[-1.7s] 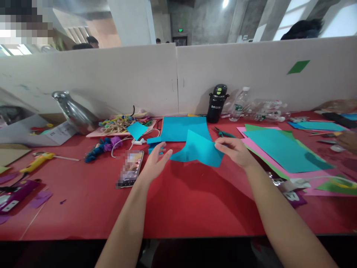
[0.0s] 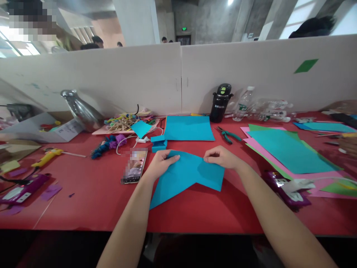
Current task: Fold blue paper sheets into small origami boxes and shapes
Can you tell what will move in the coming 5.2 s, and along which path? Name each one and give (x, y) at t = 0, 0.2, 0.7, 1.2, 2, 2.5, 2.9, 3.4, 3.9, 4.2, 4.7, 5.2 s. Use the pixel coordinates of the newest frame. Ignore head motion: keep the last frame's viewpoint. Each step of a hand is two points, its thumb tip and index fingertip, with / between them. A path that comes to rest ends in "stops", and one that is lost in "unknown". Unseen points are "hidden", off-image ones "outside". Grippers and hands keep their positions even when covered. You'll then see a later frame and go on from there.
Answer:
folded blue paper sheet: (185, 172) (181, 167) (177, 154) (174, 161) (191, 155) (196, 133) (174, 144) (195, 141) (196, 133) (190, 139) (179, 156) (186, 151)
left hand: (180, 157)/(179, 160) (176, 153)/(171, 159) (168, 146)/(167, 145) (166, 144)/(166, 146) (178, 158)/(176, 146) (165, 157)/(183, 146) (182, 152)/(180, 148) (168, 142)/(189, 147) (182, 150)/(178, 150) (174, 151)/(170, 141) (152, 145)/(155, 139) (133, 141)/(129, 134)
right hand: (204, 160)/(206, 164) (209, 157)/(210, 160) (213, 148)/(213, 151) (204, 151)/(199, 150) (222, 133)/(220, 136) (230, 131)/(221, 129) (214, 143)/(199, 151) (204, 143)/(206, 148) (210, 141)/(209, 140) (210, 148)/(211, 133) (178, 176)/(176, 147) (195, 144)/(202, 151)

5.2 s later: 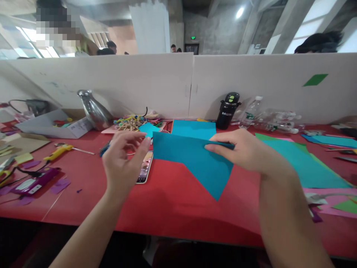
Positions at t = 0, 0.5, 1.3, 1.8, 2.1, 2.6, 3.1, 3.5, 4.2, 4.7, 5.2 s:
folded blue paper sheet: (198, 155) (195, 181) (202, 162) (211, 153) (212, 146) (197, 162) (182, 174) (190, 167) (181, 158) (180, 171) (181, 176)
left hand: (149, 141)/(146, 134) (175, 169)/(179, 170) (171, 165)/(172, 167) (163, 160)/(164, 162) (156, 155)/(156, 157) (167, 162)/(169, 161) (173, 170)/(177, 168) (159, 161)/(164, 161) (145, 152)/(147, 152) (170, 170)/(176, 164) (168, 172)/(174, 172)
right hand: (208, 149)/(213, 156) (186, 168)/(189, 172) (215, 147)/(211, 150) (229, 135)/(225, 136) (234, 129)/(230, 132) (210, 144)/(208, 147) (188, 167)/(184, 173) (205, 158)/(205, 163) (207, 147)/(201, 129) (187, 164)/(184, 169) (193, 165)/(188, 173)

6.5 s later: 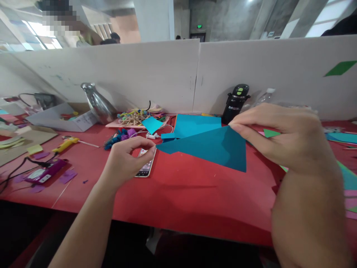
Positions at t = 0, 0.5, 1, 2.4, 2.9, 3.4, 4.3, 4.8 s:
folded blue paper sheet: (209, 145) (197, 141) (189, 160) (182, 143) (181, 155) (190, 171) (199, 161) (183, 149)
left hand: (153, 149)/(155, 149) (148, 147)/(148, 127) (169, 162)/(174, 155) (154, 141)/(153, 138) (161, 152)/(157, 134) (164, 157)/(166, 152) (180, 160)/(168, 139) (173, 147)/(172, 142)
right hand: (239, 126)/(233, 131) (237, 125)/(233, 130) (205, 152)/(197, 149) (202, 167)/(195, 120) (210, 146)/(205, 149) (211, 161)/(206, 152) (198, 156)/(192, 134) (204, 163)/(194, 161)

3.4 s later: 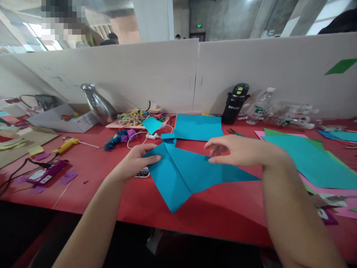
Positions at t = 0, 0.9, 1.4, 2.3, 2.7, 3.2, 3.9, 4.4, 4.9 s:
folded blue paper sheet: (190, 171) (198, 161) (183, 149) (192, 192) (195, 213) (199, 223) (195, 219) (188, 200) (194, 181)
left hand: (163, 157)/(165, 152) (180, 160)/(168, 139) (173, 147)/(171, 142) (188, 180)/(202, 178) (192, 178)/(197, 171) (199, 182)/(195, 186) (197, 176)/(193, 181) (184, 168)/(183, 164) (181, 161)/(182, 157)
right hand: (211, 161)/(206, 152) (197, 157)/(191, 134) (203, 163)/(193, 161) (213, 186)/(205, 187) (204, 181)/(205, 187) (199, 186)/(208, 190) (197, 179)/(203, 183) (210, 182)/(209, 180) (225, 151)/(226, 154)

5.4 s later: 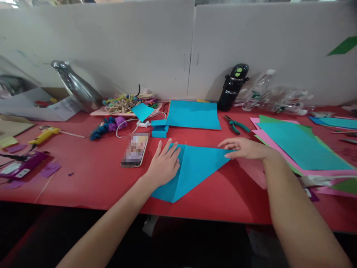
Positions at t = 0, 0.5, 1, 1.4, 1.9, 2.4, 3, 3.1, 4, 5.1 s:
folded blue paper sheet: (191, 167) (193, 167) (193, 167) (194, 166) (195, 165) (199, 150) (198, 153) (198, 153) (196, 153) (196, 150)
left hand: (178, 160)/(182, 150) (181, 161)/(183, 149) (183, 162)/(183, 148) (183, 162)/(183, 148) (182, 162)/(183, 148) (185, 160)/(185, 148) (185, 165)/(183, 150) unknown
right hand: (226, 157)/(218, 148) (218, 135)/(221, 141) (217, 141)/(224, 147) (217, 140)/(224, 149) (217, 146)/(226, 152) (217, 137)/(223, 146) (218, 140)/(225, 147) (217, 139)/(224, 147) (228, 128)/(227, 129) (204, 151)/(212, 160)

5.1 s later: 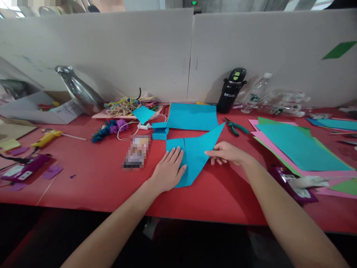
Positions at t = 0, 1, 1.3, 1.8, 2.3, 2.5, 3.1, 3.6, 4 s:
folded blue paper sheet: (197, 152) (203, 139) (204, 140) (205, 141) (202, 140) (203, 138) stops
blue paper strip: hidden (178, 143) (178, 142) (177, 142) (176, 142) (175, 141) (175, 142) (181, 151) (145, 104)
left hand: (186, 166)/(184, 152) (186, 164)/(186, 153) (186, 166)/(186, 152) (186, 166)/(186, 152) (185, 165)/(184, 151) (185, 164)/(184, 150) (186, 165)/(183, 151) (176, 165)/(183, 159) (134, 115)/(128, 109)
right hand: (204, 153)/(212, 161) (205, 146)/(209, 154) (205, 148)/(211, 155) (207, 150)/(213, 155) (199, 149)/(205, 156) (201, 150)/(206, 156) (203, 149)/(208, 155) (206, 147)/(211, 153) (205, 147)/(210, 153)

